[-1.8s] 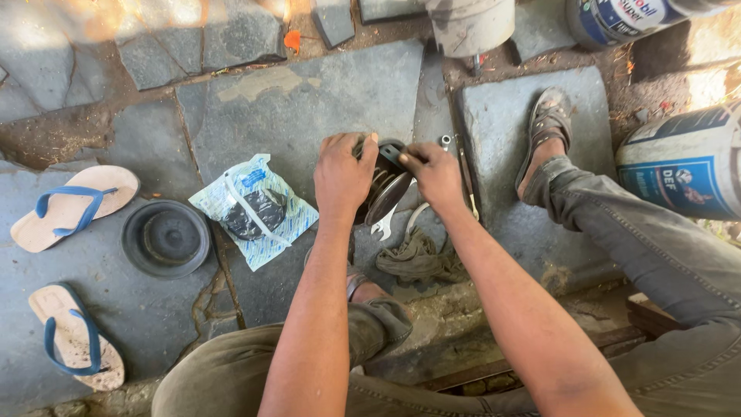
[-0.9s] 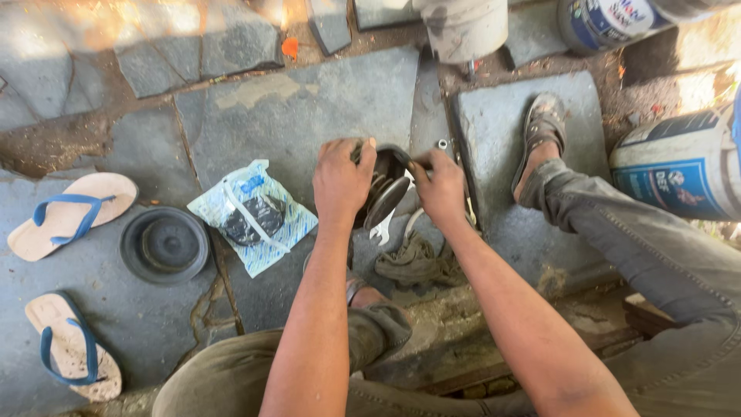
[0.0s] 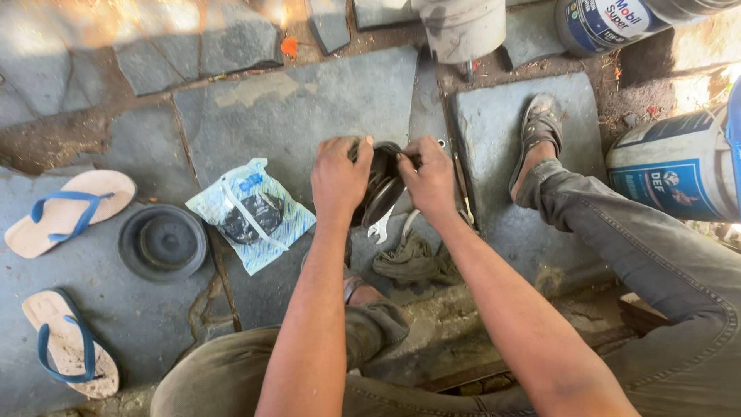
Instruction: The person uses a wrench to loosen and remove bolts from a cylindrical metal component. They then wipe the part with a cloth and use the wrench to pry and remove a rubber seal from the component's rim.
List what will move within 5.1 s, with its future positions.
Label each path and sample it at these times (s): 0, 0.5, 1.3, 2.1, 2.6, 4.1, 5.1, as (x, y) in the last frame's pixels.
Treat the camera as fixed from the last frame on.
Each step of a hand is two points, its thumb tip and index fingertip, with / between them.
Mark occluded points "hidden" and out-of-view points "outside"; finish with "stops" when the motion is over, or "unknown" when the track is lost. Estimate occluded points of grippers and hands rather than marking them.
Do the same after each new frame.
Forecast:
flat dark metal blade tool: (401, 158) (391, 157) (396, 149) (418, 156) (392, 156) (433, 161) (424, 174)
left hand: (367, 142)/(360, 145) (365, 144)/(359, 146) (367, 141)/(360, 142) (368, 143)/(362, 145) (369, 142)/(362, 144) (329, 138)/(331, 127) (369, 157)/(357, 137)
right hand: (403, 158)/(411, 155) (404, 159)/(405, 154) (405, 148)/(408, 142) (419, 149)/(420, 149) (395, 155)/(398, 152) (438, 165)/(441, 161) (428, 174)/(425, 175)

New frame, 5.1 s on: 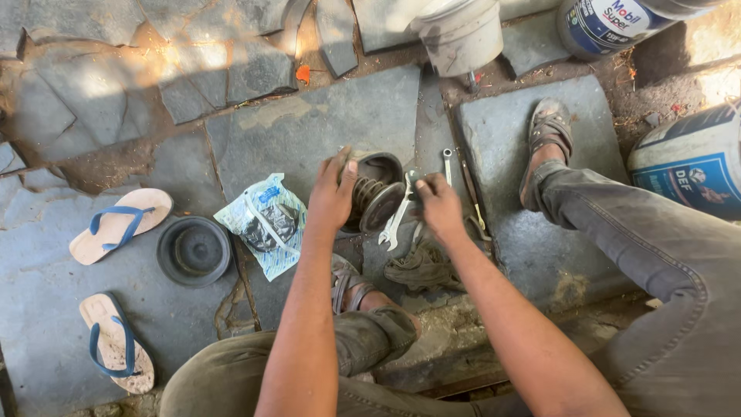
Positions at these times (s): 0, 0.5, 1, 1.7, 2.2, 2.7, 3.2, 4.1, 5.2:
cylindrical metal housing with spring and disc: (373, 191) (365, 192) (364, 190) (364, 192) (367, 190) (362, 194) (365, 193) (364, 190) (382, 210)
flat dark metal blade tool: (416, 182) (415, 206) (404, 180) (417, 192) (419, 189) (432, 185) (406, 168) (407, 179) hidden
left hand: (353, 162)/(346, 147) (353, 161)/(349, 146) (354, 159)/(349, 148) (357, 159)/(349, 146) (356, 159)/(352, 148) (355, 163)/(352, 152) (356, 161)/(351, 148) (356, 160)/(350, 151) (373, 208)/(380, 179)
right hand: (418, 181)/(417, 183) (409, 181)/(410, 175) (403, 174)/(409, 172) (406, 168)/(411, 161) (407, 169)/(410, 161) (421, 172)/(423, 167) (407, 164)/(409, 158) (410, 179)/(417, 176) (447, 206)/(449, 187)

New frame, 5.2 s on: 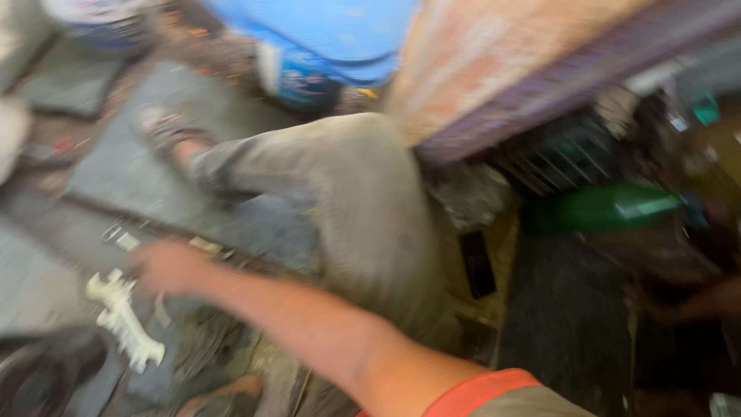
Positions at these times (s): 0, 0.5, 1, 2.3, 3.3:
cylindrical metal housing with spring and disc: (52, 376) (52, 376) (52, 376) outside outside
flat dark metal blade tool: hidden hidden hidden (151, 289) (24, 341)
right hand: (133, 294)/(126, 276) (146, 332)/(142, 325) (147, 317)/(141, 304) (147, 303)/(143, 286) (22, 339)/(20, 329)

